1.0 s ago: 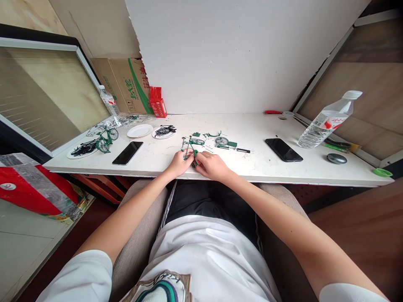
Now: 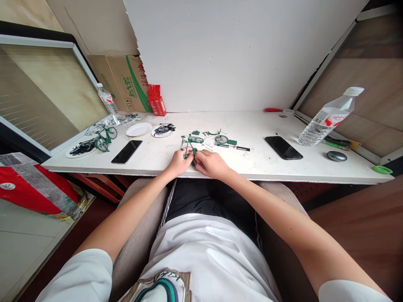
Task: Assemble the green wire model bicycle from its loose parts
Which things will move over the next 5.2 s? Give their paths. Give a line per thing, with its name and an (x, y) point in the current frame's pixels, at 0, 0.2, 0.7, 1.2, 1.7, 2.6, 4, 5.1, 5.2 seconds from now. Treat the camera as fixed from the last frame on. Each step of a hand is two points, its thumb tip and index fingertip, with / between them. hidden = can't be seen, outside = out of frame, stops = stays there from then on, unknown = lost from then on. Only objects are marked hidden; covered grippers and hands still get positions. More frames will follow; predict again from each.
right hand: (198, 163)/(199, 164) (198, 163)/(199, 164) (199, 163)/(199, 164) (199, 163)/(200, 164) (198, 162)/(199, 163) (199, 164)/(198, 165) (196, 157)/(201, 150) (199, 150)/(198, 152) (198, 150)/(198, 152)

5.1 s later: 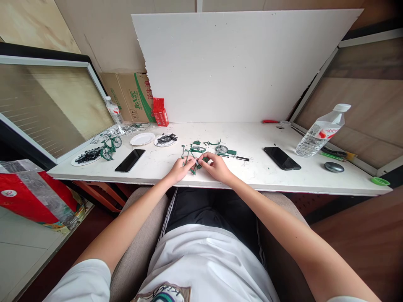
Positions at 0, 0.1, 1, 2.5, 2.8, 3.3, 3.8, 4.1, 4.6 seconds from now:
left hand: (197, 159)/(196, 166) (196, 159)/(195, 166) (197, 159)/(198, 161) (197, 161)/(198, 163) (195, 159)/(199, 161) stops

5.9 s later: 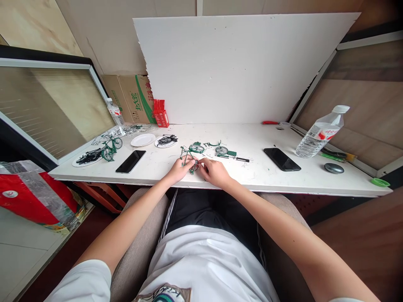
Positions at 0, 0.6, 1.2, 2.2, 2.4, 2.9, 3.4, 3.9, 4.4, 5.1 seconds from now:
left hand: (197, 160)/(197, 160) (197, 160)/(196, 159) (196, 160)/(196, 160) (197, 161)/(197, 161) (197, 163)/(198, 163) (197, 163)/(197, 164) (197, 163)/(196, 162) (199, 172)/(196, 164) (200, 172)/(197, 163) (199, 164)/(195, 158)
right hand: (200, 166)/(199, 164) (202, 165)/(197, 163) (201, 162)/(200, 160) (202, 162)/(202, 157) (200, 165)/(203, 157) (197, 165)/(200, 163) (197, 165)/(199, 165) (198, 164)/(200, 164) (198, 163)/(200, 164) (222, 155)/(218, 153)

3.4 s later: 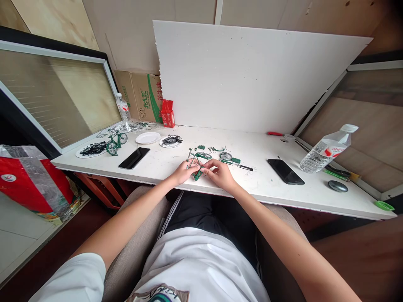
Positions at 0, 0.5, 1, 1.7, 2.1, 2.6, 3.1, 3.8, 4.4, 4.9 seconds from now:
left hand: (202, 166)/(201, 166) (204, 176)/(201, 167) (205, 176)/(201, 166) (204, 168)/(200, 162) (204, 169)/(200, 163) (204, 168)/(200, 162) stops
right hand: (201, 169)/(203, 168) (202, 168)/(204, 168) (203, 167)/(204, 168) (226, 161)/(222, 159) (219, 164)/(213, 159) (220, 156)/(217, 157) (211, 154)/(210, 156) (210, 152)/(208, 153) (204, 158)/(202, 161) (205, 158)/(203, 160)

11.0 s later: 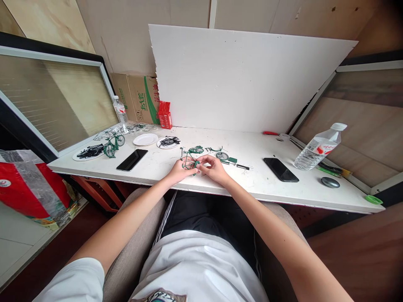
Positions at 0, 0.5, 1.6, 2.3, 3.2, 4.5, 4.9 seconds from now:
left hand: (201, 170)/(196, 162) (200, 169)/(198, 161) (195, 161)/(194, 164) (194, 160)/(194, 162) (197, 162)/(195, 161) (200, 170)/(195, 161) (200, 169)/(196, 161)

